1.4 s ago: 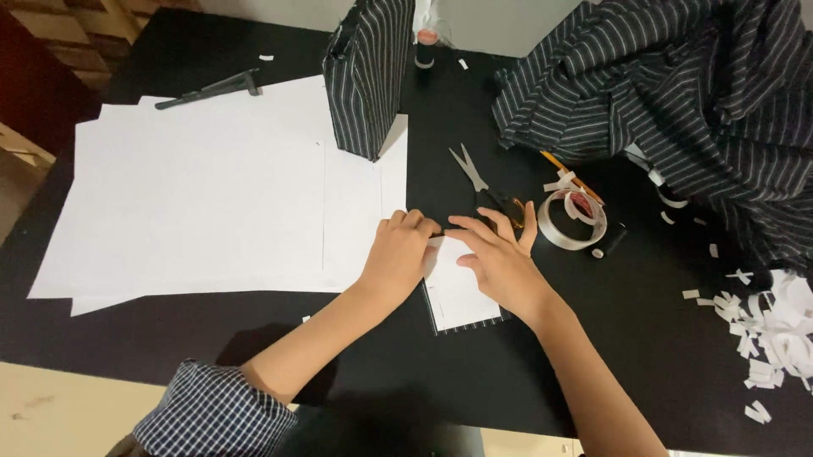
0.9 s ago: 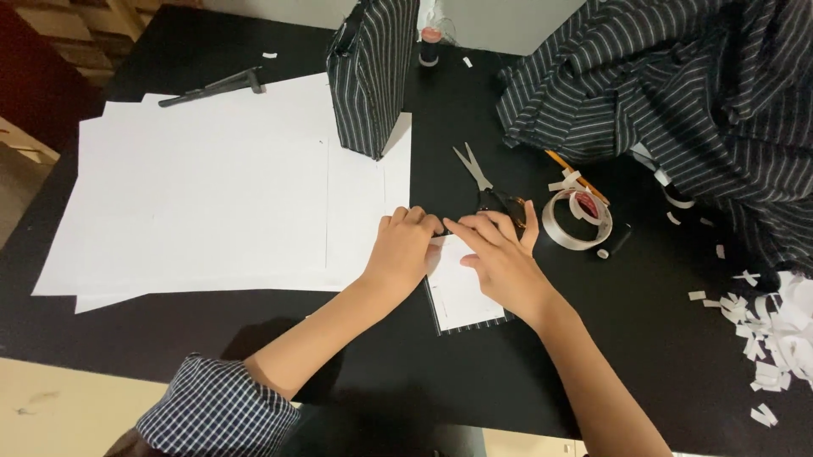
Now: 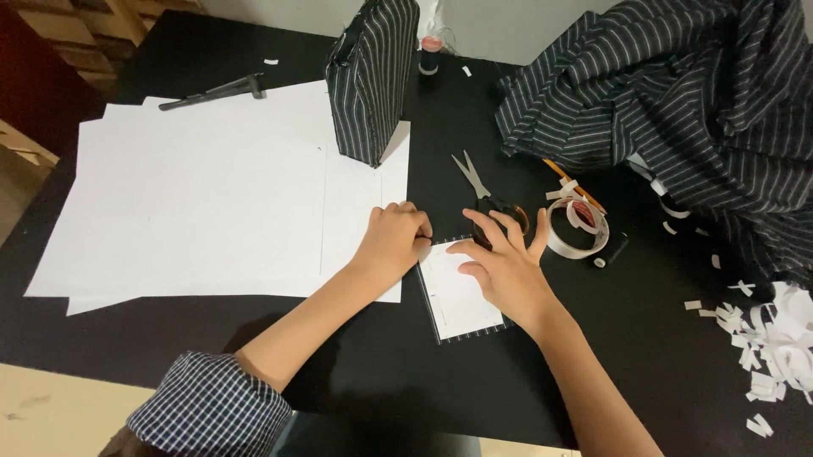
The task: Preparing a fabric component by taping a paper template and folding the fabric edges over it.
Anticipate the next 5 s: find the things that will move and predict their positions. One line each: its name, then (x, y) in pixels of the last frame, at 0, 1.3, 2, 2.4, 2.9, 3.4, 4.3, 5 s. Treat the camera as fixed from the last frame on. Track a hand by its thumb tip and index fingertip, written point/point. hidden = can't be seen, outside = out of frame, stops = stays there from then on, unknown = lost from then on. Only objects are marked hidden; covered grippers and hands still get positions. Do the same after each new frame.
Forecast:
left hand: (426, 242)/(426, 239) (433, 250)/(430, 243) (434, 257)/(435, 244) (436, 258)/(438, 254) (433, 262)/(437, 252) (436, 259)/(442, 251) (433, 265)/(422, 255) (414, 241)/(403, 257)
right hand: (462, 265)/(452, 254) (461, 267)/(454, 252) (459, 267)/(454, 253) (458, 265)/(453, 253) (458, 266)/(460, 230) (459, 265)/(448, 244) (462, 265)/(451, 250) (458, 267)/(472, 234)

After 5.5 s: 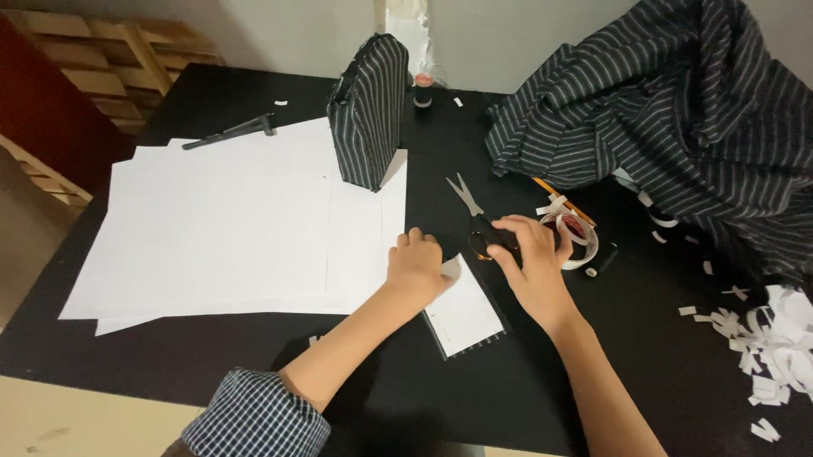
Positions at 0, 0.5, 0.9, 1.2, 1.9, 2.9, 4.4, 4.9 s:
striped fabric piece with white paper template: (460, 307) (481, 242) (479, 177) (463, 173) (451, 127) (443, 169) (454, 325) (454, 327)
left hand: (445, 281)/(429, 249) (475, 238)/(469, 215) (472, 123)/(483, 128) (437, 112)/(446, 111) (425, 119)/(358, 130) (439, 139)/(392, 150) (459, 353)/(471, 328) (470, 360)/(473, 330)
right hand: (488, 250)/(494, 229) (489, 223)/(492, 217) (479, 153)/(488, 163) (478, 147)/(473, 154) (516, 141)/(509, 140) (541, 120)/(509, 112) (460, 273)/(469, 274) (456, 280)/(469, 274)

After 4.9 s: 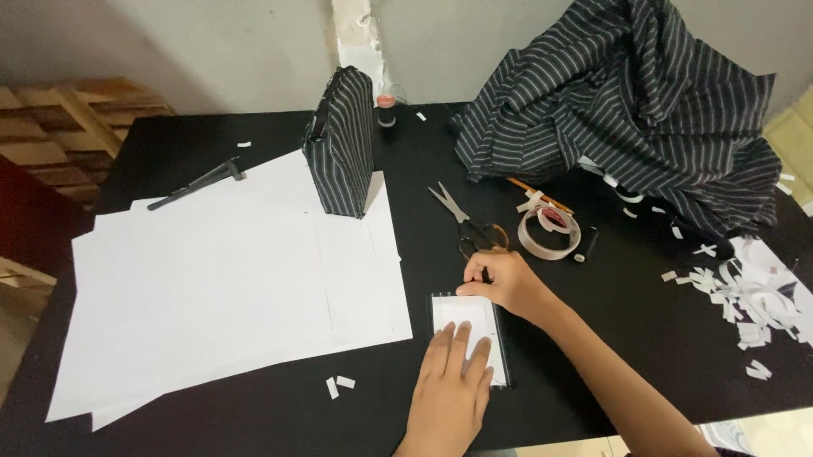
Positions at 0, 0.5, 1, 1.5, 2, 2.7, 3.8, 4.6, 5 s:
right hand: (459, 293)/(470, 285) (458, 291)/(471, 287) (465, 288)/(463, 285) (472, 287)/(463, 287) (462, 302)/(461, 300) (479, 327)/(467, 312) (476, 305)/(447, 279) (527, 289)/(478, 303) (525, 294)/(483, 302)

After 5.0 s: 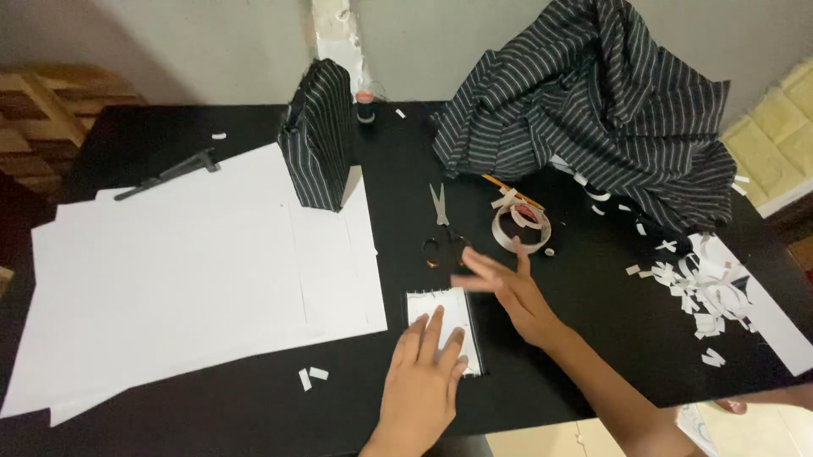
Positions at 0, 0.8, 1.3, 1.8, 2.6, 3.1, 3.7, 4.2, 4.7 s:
left hand: (464, 361)/(462, 331) (470, 365)/(461, 333) (472, 364)/(462, 332) (473, 365)/(461, 331) (468, 365)/(460, 335) (450, 369)/(445, 332) (459, 362)/(464, 336) (470, 362)/(463, 326) (469, 362)/(464, 323)
right hand: (494, 282)/(455, 292) (487, 294)/(450, 286) (489, 294)/(459, 276) (482, 299)/(454, 293) (465, 301)/(438, 271) (464, 292)/(454, 281) (492, 284)/(477, 271) (459, 290)/(449, 277) (415, 278)/(419, 278)

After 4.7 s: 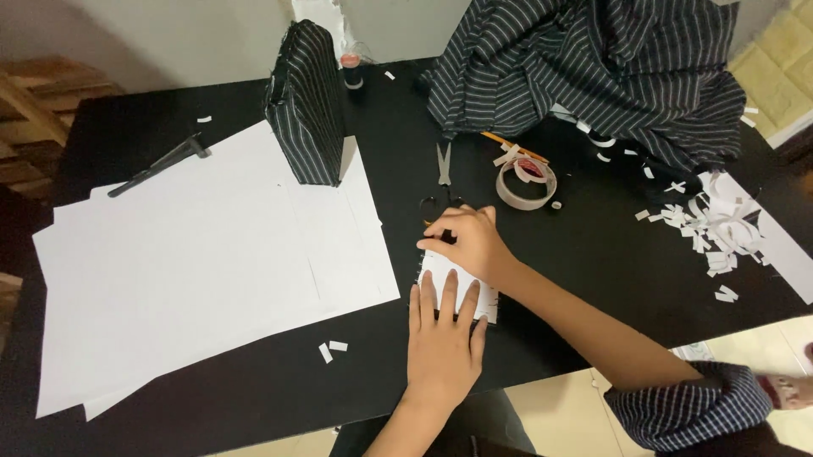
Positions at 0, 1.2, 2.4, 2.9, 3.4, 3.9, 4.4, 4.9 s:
striped fabric piece with white paper template: (457, 286) (460, 286) (459, 286) (443, 288) stops
left hand: (485, 320)/(476, 283) (485, 321)/(476, 283) (483, 323)/(474, 285) (469, 321)/(464, 290) (473, 318)/(461, 281) stops
right hand: (422, 244)/(427, 244) (422, 241)/(428, 252) (413, 235)/(420, 245) (469, 262)/(445, 231) (458, 267)/(432, 238) (462, 268)/(431, 239) (463, 260)/(426, 240) (462, 282)/(434, 246)

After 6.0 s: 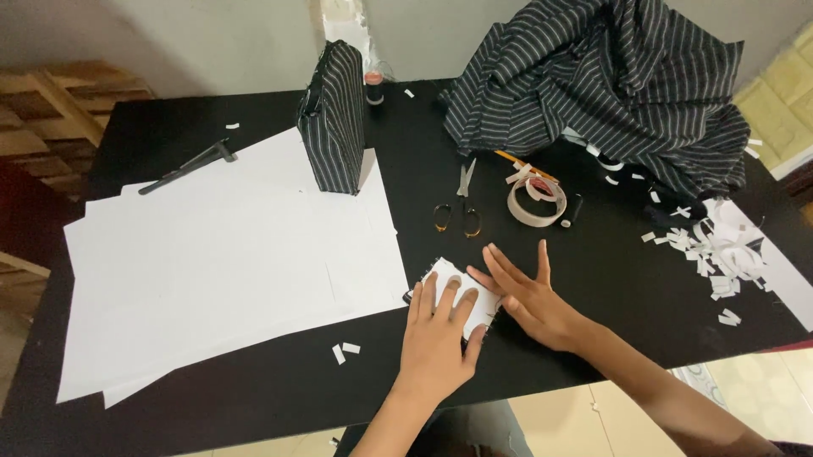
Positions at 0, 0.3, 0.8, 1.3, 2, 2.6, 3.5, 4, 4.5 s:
striped fabric piece with white paper template: (453, 300) (454, 300) (455, 297) (453, 300) (454, 298) (452, 282) (476, 294) (489, 281) (489, 298)
left hand: (482, 326)/(473, 291) (482, 327)/(473, 292) (483, 325)/(474, 292) (483, 325)/(475, 292) (483, 324)/(476, 292) (484, 319)/(473, 280) (416, 327)/(438, 355) (464, 322)/(474, 305) (494, 333)/(491, 306)
right hand: (501, 299)/(480, 255) (513, 292)/(485, 247) (528, 297)/(508, 250) (524, 306)/(500, 258) (550, 331)/(519, 277) (490, 285)/(507, 307) (528, 294)/(534, 312) (512, 286)/(510, 256) (529, 278)/(518, 286)

